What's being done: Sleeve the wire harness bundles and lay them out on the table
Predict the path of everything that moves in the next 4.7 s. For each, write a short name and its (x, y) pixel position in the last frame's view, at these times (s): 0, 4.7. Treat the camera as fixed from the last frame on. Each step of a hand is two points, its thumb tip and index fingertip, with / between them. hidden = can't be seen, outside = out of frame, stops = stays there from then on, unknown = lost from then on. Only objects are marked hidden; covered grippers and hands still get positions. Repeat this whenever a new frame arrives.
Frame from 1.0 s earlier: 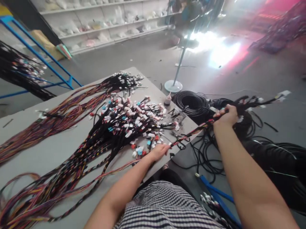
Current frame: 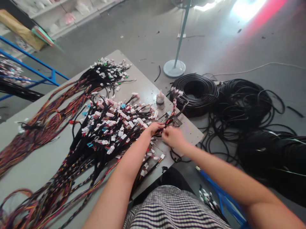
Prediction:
multicolored wire harness with connectors: (162, 126) (137, 164)
left hand: (166, 126)/(166, 126) (121, 186)/(121, 186)
right hand: (166, 129)/(168, 133) (150, 164)/(147, 159)

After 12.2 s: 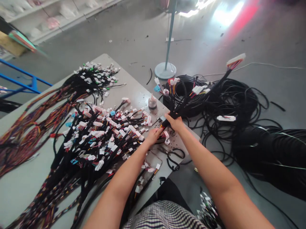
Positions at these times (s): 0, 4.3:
multicolored wire harness with connectors: (166, 123) outside
left hand: (164, 127)/(160, 135) outside
right hand: (167, 114)/(167, 116) outside

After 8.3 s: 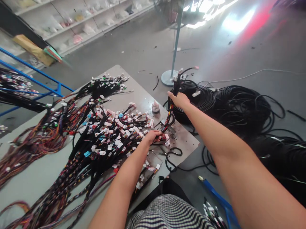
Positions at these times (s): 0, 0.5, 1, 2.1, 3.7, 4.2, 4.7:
multicolored wire harness with connectors: (164, 129) (159, 133) (158, 133) (160, 132) (134, 155) stops
long black cable sleeve: hidden hidden hidden hidden (156, 176) outside (165, 209)
left hand: (163, 132)/(162, 133) (163, 131)/(162, 133) (163, 130)/(162, 133) (161, 128)/(160, 137) (129, 196)/(130, 190) outside (163, 213)/(164, 198)
right hand: (170, 95)/(174, 99) (155, 155)/(153, 153) (184, 154)/(183, 154) (166, 132)/(166, 135) unknown

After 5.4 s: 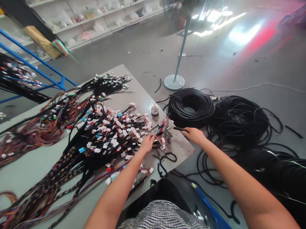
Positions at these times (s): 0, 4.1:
multicolored wire harness with connectors: (152, 137) (162, 130)
long black cable sleeve: (181, 130) (95, 183)
left hand: (157, 135)/(156, 139) (163, 131)/(161, 136)
right hand: (181, 133)/(181, 132) (170, 108)/(170, 113)

